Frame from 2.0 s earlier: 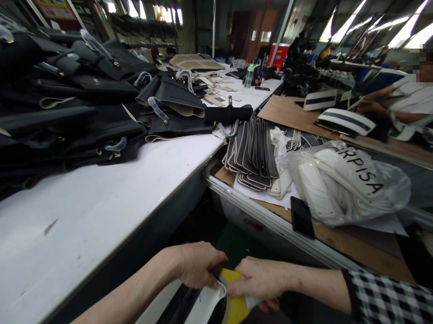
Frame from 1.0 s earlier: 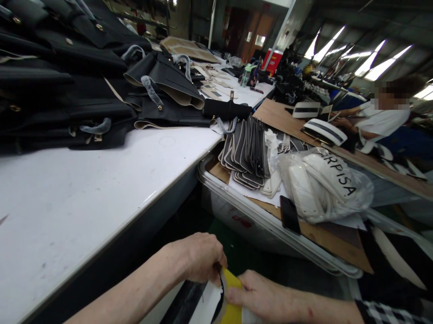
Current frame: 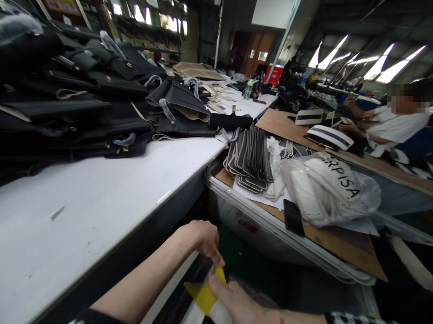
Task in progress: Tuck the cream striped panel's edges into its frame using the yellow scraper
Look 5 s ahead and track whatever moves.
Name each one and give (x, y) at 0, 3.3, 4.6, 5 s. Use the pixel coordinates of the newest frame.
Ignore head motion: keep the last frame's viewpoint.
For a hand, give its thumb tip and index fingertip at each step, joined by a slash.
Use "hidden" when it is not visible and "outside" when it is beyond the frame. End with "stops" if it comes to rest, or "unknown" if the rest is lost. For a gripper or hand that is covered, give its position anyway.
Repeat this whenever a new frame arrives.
yellow forked scraper: (210, 296) hidden (204, 228) (206, 232)
cream striped panel with black frame: (181, 297) (190, 274) (189, 269) (192, 273)
left hand: (224, 269)/(215, 255) (188, 244)/(188, 260) (187, 242)/(190, 252) (187, 242)/(186, 257)

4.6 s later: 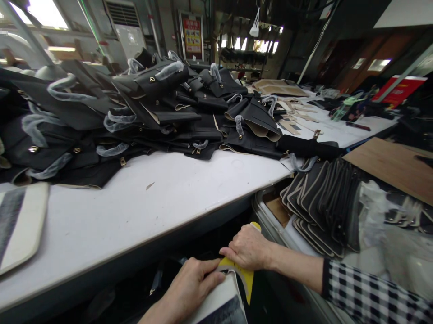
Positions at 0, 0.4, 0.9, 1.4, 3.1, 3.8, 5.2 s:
yellow forked scraper: (244, 266) (244, 271) (244, 287) (241, 301) hidden (245, 278) outside
cream striped panel with black frame: (218, 308) (218, 314) outside outside outside outside hidden
left hand: (223, 274)/(222, 286) (223, 272)/(217, 287) (224, 275)/(217, 290) (223, 272)/(217, 290) (232, 290)/(233, 276) (232, 282)/(233, 273) unknown
right hand: (222, 251)/(236, 253) (222, 252)/(237, 258) (226, 258)/(237, 269) (229, 266)/(240, 279) unknown

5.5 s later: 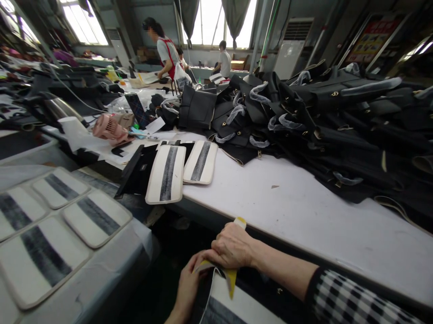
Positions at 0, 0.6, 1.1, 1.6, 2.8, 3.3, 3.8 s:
yellow forked scraper: (228, 263) (228, 265) (230, 267) (230, 269) (244, 294) (233, 251) (230, 263)
cream striped panel with black frame: hidden (235, 311) (237, 313) (237, 317) outside outside outside
right hand: (203, 253)/(221, 253) (201, 259)/(219, 254) (203, 262)/(222, 257) (204, 265)/(223, 260) (222, 269)/(237, 281) (236, 258)/(224, 246) (222, 274)/(214, 256)

